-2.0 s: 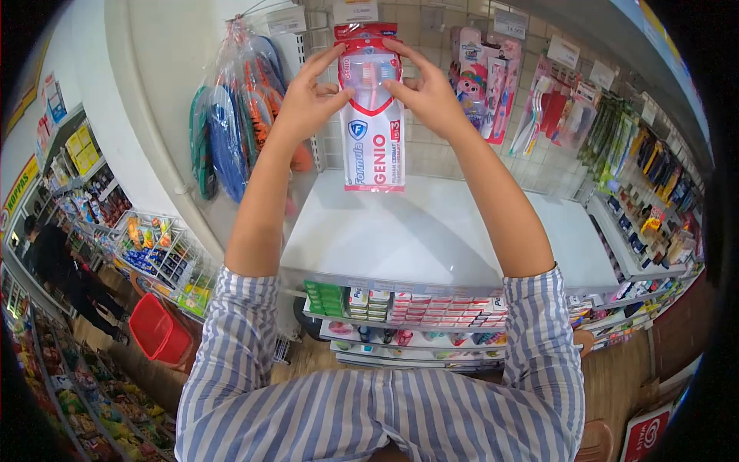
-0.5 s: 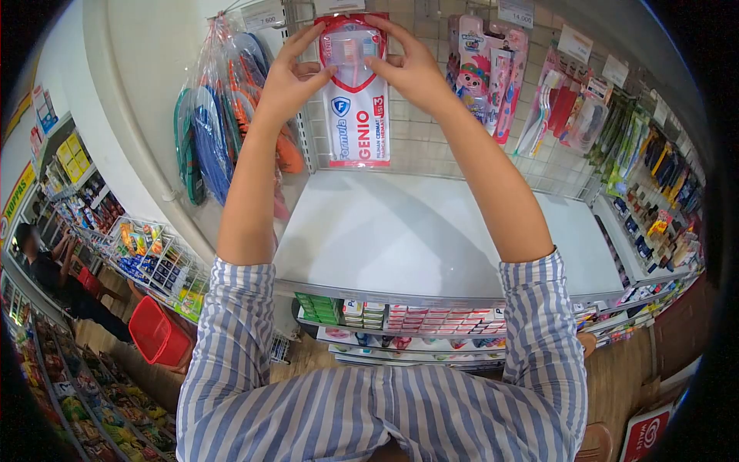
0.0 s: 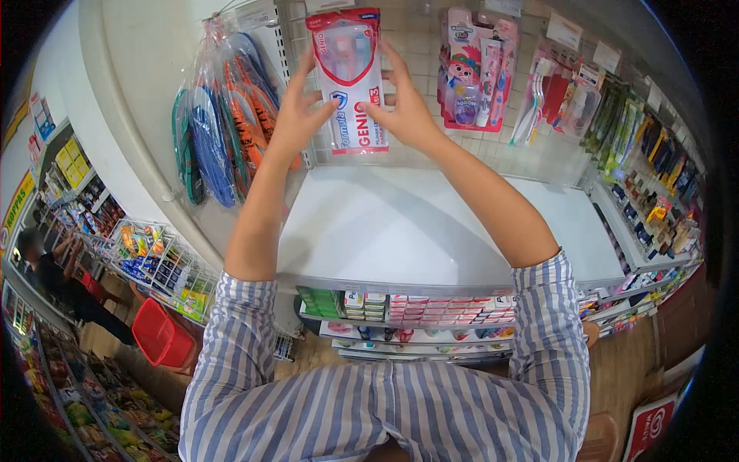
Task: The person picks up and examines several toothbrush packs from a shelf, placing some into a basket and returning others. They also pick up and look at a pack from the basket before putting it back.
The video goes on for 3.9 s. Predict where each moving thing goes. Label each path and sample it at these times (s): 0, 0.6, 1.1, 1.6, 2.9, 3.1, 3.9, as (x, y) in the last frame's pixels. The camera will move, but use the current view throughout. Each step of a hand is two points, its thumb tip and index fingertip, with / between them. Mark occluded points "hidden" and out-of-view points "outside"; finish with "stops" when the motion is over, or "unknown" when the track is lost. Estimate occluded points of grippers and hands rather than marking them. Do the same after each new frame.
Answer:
white and red Formula Genio toothbrush pack: (350, 83) (355, 108) stops
blue and orange Ultra Shine toothbrush pack: hidden hidden hidden hidden (565, 410) (566, 409) (556, 423)
left hand: (338, 99)/(311, 48) (301, 165)/(295, 126) (394, 381)/(402, 349) (450, 444)/(454, 439) (547, 415)/(547, 414) stops
right hand: (365, 104)/(386, 42) (400, 175)/(423, 112) (454, 403)/(430, 364) (461, 427)/(453, 417) (575, 397)/(580, 395) (575, 397)/(583, 393) (564, 427)/(579, 409)

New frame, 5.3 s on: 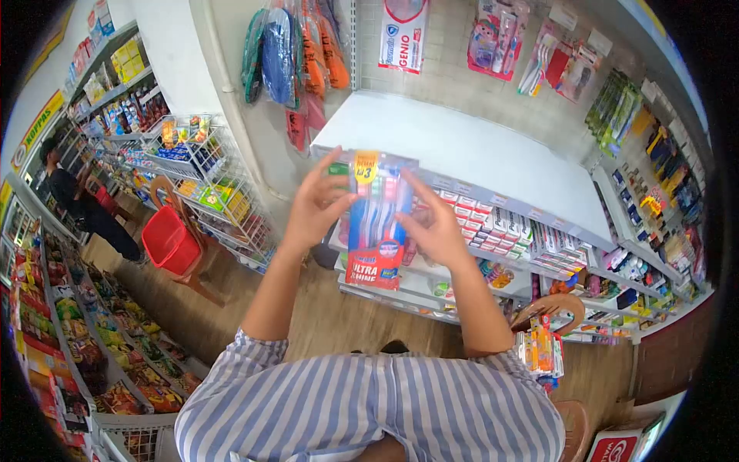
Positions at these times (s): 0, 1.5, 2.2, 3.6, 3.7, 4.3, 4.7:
blue and orange Ultra Shine toothbrush pack: (378, 219) (348, 26) (349, 17) (349, 18) (350, 20) (351, 13) (362, 10)
left hand: (354, 196)/(338, 152) (338, 4)/outside outside outside outside (345, 25)/(340, 2) (357, 23)/(349, 0)
right hand: (401, 218)/(405, 172) (359, 7)/outside outside outside outside (361, 28)/outside (363, 27)/(375, 2)

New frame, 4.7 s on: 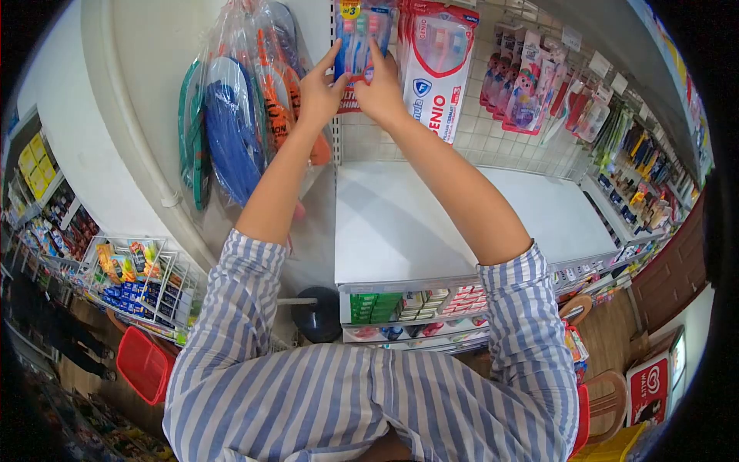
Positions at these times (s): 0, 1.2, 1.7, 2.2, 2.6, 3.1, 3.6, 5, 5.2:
blue and red Formula toothbrush pack: hidden hidden hidden (574, 377) (574, 377) (576, 373) (575, 373) (567, 357) (553, 346)
left hand: (351, 72)/(337, 37) (357, 148)/(338, 118) (554, 326)/(553, 300) (558, 393)/(558, 381) (566, 381)/(565, 383) (575, 375)/(568, 382) (571, 377)/(568, 383) (573, 346)/(569, 320) (555, 338)/(549, 310)
right hand: (361, 78)/(376, 38) (376, 205)/(376, 156) (584, 350)/(588, 324) (563, 402)/(568, 393) (579, 381)/(582, 380) (582, 373)/(581, 377) (580, 373)/(577, 377) (580, 349)/(587, 333) (571, 339)/(575, 318)

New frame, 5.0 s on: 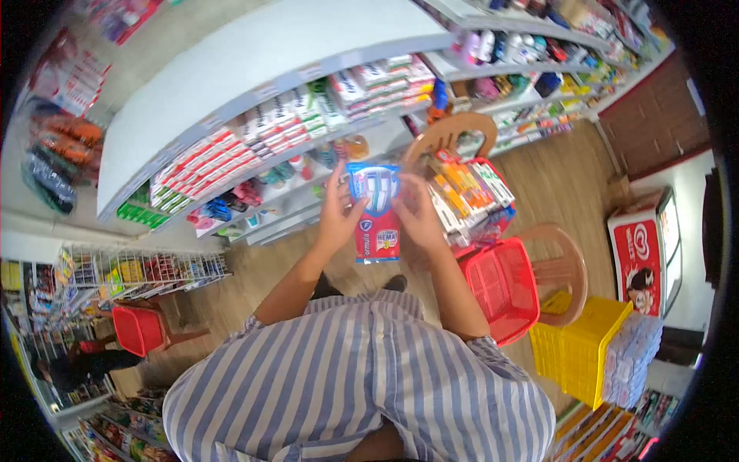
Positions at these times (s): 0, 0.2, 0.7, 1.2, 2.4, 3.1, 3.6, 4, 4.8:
blue and red Formula toothbrush pack: (375, 213) (304, 204) (143, 228) (69, 205) (44, 131) (44, 124) (47, 118) (51, 106) (58, 99)
left hand: (367, 198)/(339, 159) (290, 194)/(262, 159) (137, 228)/(117, 202) (61, 204)/(36, 187) unknown
right hand: (394, 199)/(401, 173) (315, 191)/(317, 158) (143, 215)/(126, 181) (62, 191)/(40, 162) unknown

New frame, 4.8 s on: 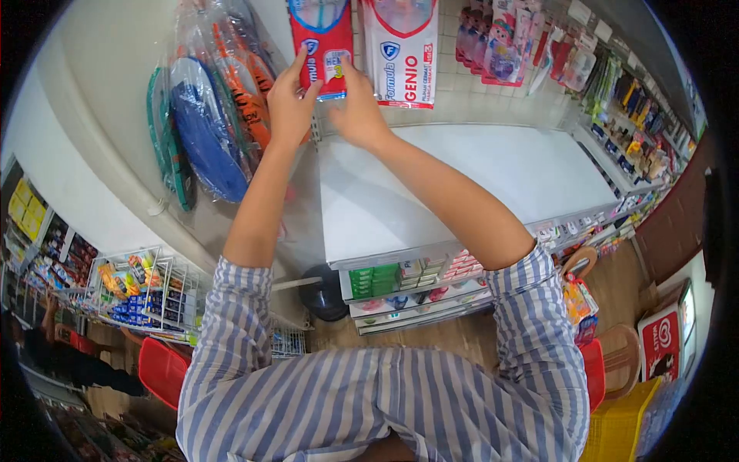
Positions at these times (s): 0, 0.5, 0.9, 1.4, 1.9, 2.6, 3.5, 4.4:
blue and red Formula toothbrush pack: (323, 39) (341, 47) stops
blue and red Formula toothbrush pack: hidden hidden hidden (584, 332) (584, 332) (586, 327) (587, 333) (526, 302)
left hand: (319, 81)/(305, 46) (314, 175)/(303, 149) (504, 297)/(506, 281) (557, 377)/(558, 372) (573, 342)/(567, 345) (587, 331)/(583, 337) (596, 319)/(595, 313) (535, 295)/(535, 266)
right hand: (333, 105)/(350, 54) (426, 197)/(414, 166) (577, 326)/(572, 309) (559, 387)/(555, 383) (589, 342)/(590, 342) (593, 328)/(593, 331) (602, 334)/(613, 319) (546, 297)/(553, 254)

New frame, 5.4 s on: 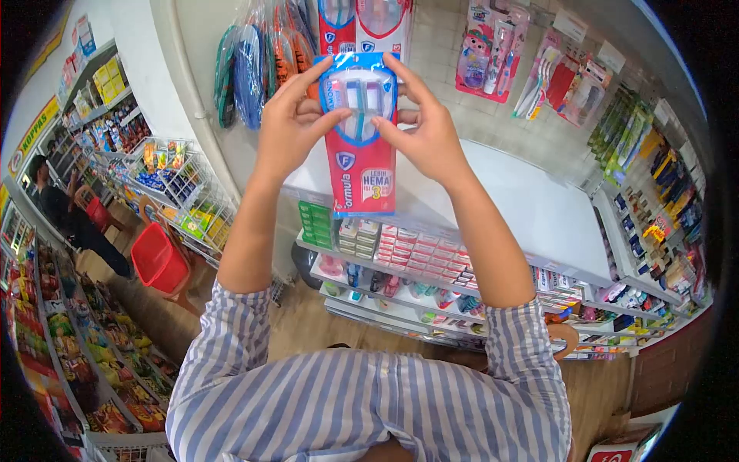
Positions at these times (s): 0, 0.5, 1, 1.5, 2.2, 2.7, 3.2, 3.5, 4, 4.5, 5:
blue and red Formula toothbrush pack: (361, 136) (323, 77) (312, 39) (314, 34) (326, 35) (333, 37) (333, 40) (333, 40) (333, 40) hidden hidden
left hand: (344, 111)/(330, 61) (310, 50)/(303, 21) (301, 16)/outside (302, 10)/outside (318, 25)/outside (328, 38)/(317, 13) (307, 93)/(302, 68) (280, 161)/(272, 142) (429, 416)/(440, 412) (453, 440)/(457, 436) (513, 420)/(508, 421)
right hand: (379, 117)/(390, 56) (329, 51)/(341, 17) (318, 16)/outside (320, 10)/outside (338, 35)/(348, 4) (336, 54)/(349, 21) (331, 126)/(341, 90) (381, 260)/(385, 223) (423, 430)/(430, 418) (464, 448)/(467, 441) (528, 428)/(530, 436)

